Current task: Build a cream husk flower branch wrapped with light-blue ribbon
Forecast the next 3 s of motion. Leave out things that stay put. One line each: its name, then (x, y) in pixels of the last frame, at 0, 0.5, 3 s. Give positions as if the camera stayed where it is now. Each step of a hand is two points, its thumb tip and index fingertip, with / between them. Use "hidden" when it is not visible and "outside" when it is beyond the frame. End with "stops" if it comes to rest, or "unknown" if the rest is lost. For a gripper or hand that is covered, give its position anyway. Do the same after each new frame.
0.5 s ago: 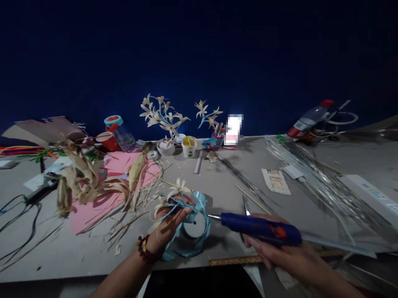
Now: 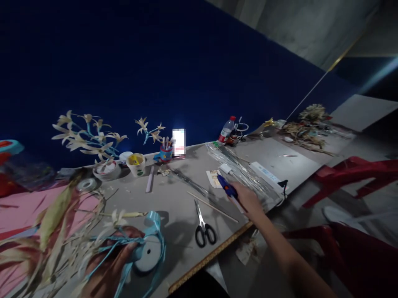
cream husk flower branch: (112, 235) (118, 231) (123, 246)
light-blue satin ribbon: (155, 230) (153, 235) (150, 245)
left hand: (126, 243)/(133, 240) (133, 233)/(135, 233) (137, 258)/(134, 253)
right hand: (229, 195)/(227, 188) (217, 195)/(211, 186) (155, 242)/(160, 242)

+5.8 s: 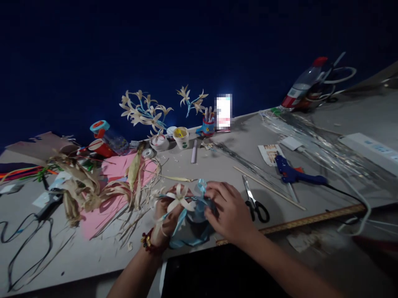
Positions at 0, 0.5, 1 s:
cream husk flower branch: (177, 203) (166, 192) (135, 184)
light-blue satin ribbon: (199, 207) (210, 215) (197, 184)
right hand: (209, 205)/(204, 200) (223, 201)/(218, 197) (228, 182)/(221, 177)

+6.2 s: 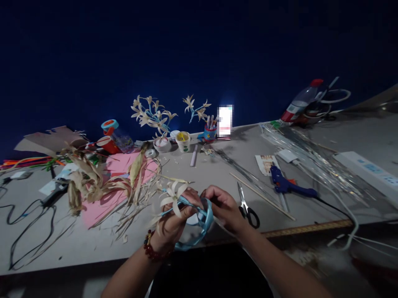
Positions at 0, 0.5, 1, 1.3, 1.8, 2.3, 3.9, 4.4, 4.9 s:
cream husk flower branch: (174, 203) (177, 203) (179, 204) (179, 199) (173, 190) (168, 188) (179, 194) (179, 195) (187, 195)
light-blue satin ribbon: (206, 218) (207, 220) (208, 222) (205, 219) (203, 212) (208, 215) (199, 218) stops
right hand: (204, 204)/(207, 204) (196, 213)/(201, 210) (195, 216)/(195, 214) (194, 205)/(193, 218) (204, 202)/(196, 222) (240, 222)/(236, 234) (197, 206)/(206, 208) (199, 212)/(203, 217) (215, 206)/(210, 204)

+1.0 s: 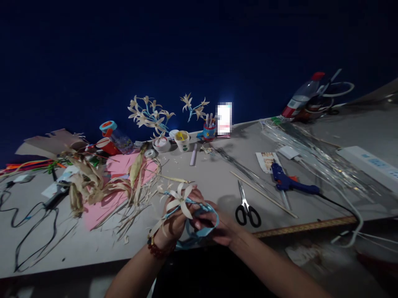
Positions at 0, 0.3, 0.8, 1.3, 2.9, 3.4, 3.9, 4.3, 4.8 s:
cream husk flower branch: (178, 204) (178, 199) (172, 191) (167, 188) (178, 195) (179, 196) (186, 195) (185, 196) (185, 190)
light-blue satin ribbon: (207, 222) (204, 219) (202, 212) (208, 215) (198, 219) (197, 217) (200, 217) (199, 220) (196, 224)
left hand: (192, 209)/(198, 210) (191, 209)/(203, 208) (187, 194)/(195, 194) (179, 193)/(182, 196) unknown
right hand: (194, 217)/(194, 215) (193, 206)/(192, 218) (203, 202)/(195, 222) (240, 222)/(236, 234) (196, 207)/(206, 208) (198, 213)/(203, 217) (215, 206)/(210, 204) (211, 210)/(210, 208) (213, 209)/(205, 208)

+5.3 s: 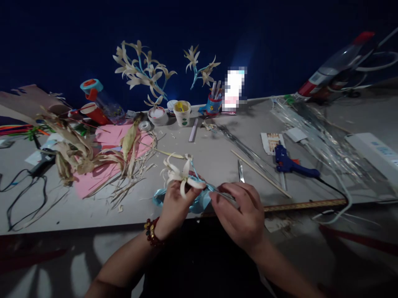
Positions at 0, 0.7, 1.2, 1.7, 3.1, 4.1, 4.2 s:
cream husk flower branch: (183, 176) (185, 182) (188, 182) (190, 185) (191, 183) (189, 179) (188, 175)
light-blue satin ribbon: (201, 199) (204, 198) (207, 198) (210, 199) stops
left hand: (203, 182)/(201, 181) (203, 186)/(207, 188) (201, 189)/(203, 188) (209, 189)/(210, 188) (209, 190)/(208, 188) (209, 188)/(206, 187) (208, 187)/(201, 185)
right hand: (217, 193)/(211, 197) (215, 199)/(211, 203) (218, 195)/(215, 196) (222, 197)/(218, 199) (220, 197)/(217, 203) (220, 198)/(215, 201) (219, 197)/(213, 201)

